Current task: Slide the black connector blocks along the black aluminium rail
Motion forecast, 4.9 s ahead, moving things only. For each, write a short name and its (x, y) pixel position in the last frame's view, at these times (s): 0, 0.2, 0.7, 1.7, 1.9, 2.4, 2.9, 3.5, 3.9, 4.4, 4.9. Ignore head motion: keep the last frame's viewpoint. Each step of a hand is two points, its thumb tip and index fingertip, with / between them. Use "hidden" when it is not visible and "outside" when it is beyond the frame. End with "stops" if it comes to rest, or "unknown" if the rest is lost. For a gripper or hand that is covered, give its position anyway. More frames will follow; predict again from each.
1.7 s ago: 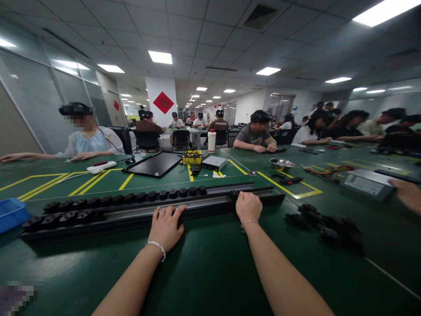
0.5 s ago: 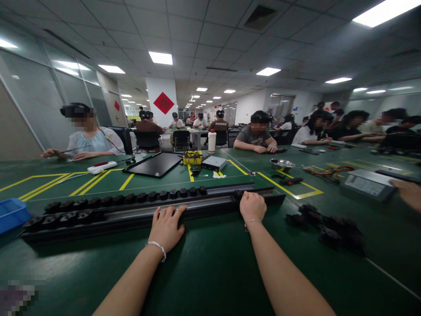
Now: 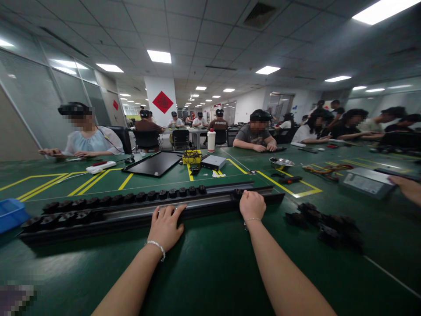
black connector block: (237, 194) (238, 194) (239, 194) (242, 193) (243, 193) (246, 192) (245, 192) (247, 192) (248, 191) stops
right hand: (247, 192)/(244, 196) (247, 192)/(244, 196) (249, 192)/(245, 196) (249, 194)/(246, 199) (251, 194)/(248, 198) (251, 194)/(249, 189) (241, 198)/(238, 194) (240, 197)/(238, 195) (240, 197)/(240, 199) (241, 196)/(241, 200) (243, 195)/(244, 199)

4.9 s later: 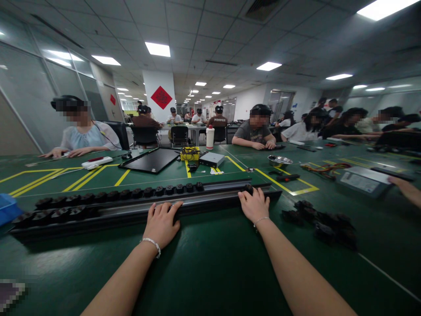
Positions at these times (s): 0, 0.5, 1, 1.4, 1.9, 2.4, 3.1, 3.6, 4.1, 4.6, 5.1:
black connector block: (249, 188) (252, 188) (253, 188) (254, 188) (257, 189) (259, 188) (259, 188) (259, 188) stops
right hand: (240, 192)/(241, 196) (243, 192)/(243, 196) (245, 191)/(245, 195) (246, 192)/(246, 194) (249, 191)/(248, 194) (251, 190)/(251, 192) (252, 191)/(251, 192) (254, 191)/(252, 191) stops

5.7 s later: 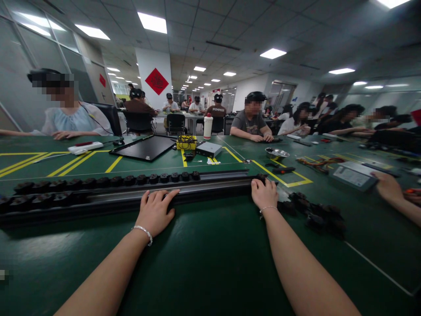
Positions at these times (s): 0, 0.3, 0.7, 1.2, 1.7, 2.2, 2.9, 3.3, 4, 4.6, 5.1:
black connector block: (261, 178) (262, 178) (262, 177) (263, 177) (265, 177) (267, 177) (270, 177) (271, 177) (274, 178) (276, 179) (273, 176)
right hand: (254, 182)/(253, 180) (255, 182)/(254, 180) (257, 182)/(255, 180) (260, 181)/(256, 180) (261, 182)/(258, 180) (263, 181)/(259, 179) (266, 181)/(263, 178) (266, 181)/(263, 178) (267, 181)/(265, 178) (270, 181)/(266, 178) (271, 178)/(265, 177)

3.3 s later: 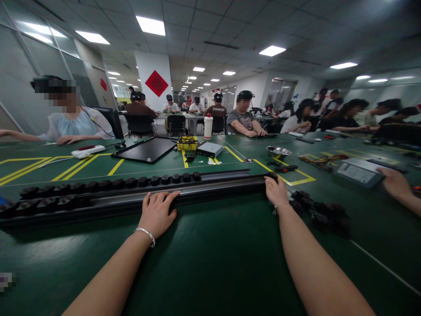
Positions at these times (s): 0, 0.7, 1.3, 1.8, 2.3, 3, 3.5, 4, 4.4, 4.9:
black connector block: (272, 176) (275, 178) (277, 178) (274, 176) (269, 176) (273, 176) (278, 185) (283, 195) stops

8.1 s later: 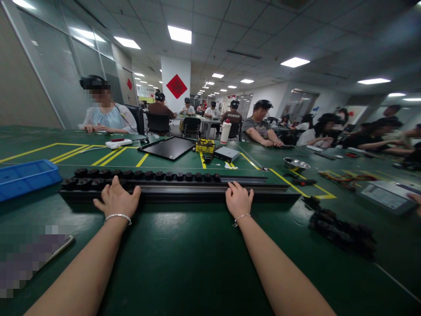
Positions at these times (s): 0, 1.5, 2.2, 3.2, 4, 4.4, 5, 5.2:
left hand: (138, 184)/(116, 177) (136, 185)/(120, 182) (137, 185)/(121, 181) (135, 187)/(120, 182) (134, 188)/(118, 185) stops

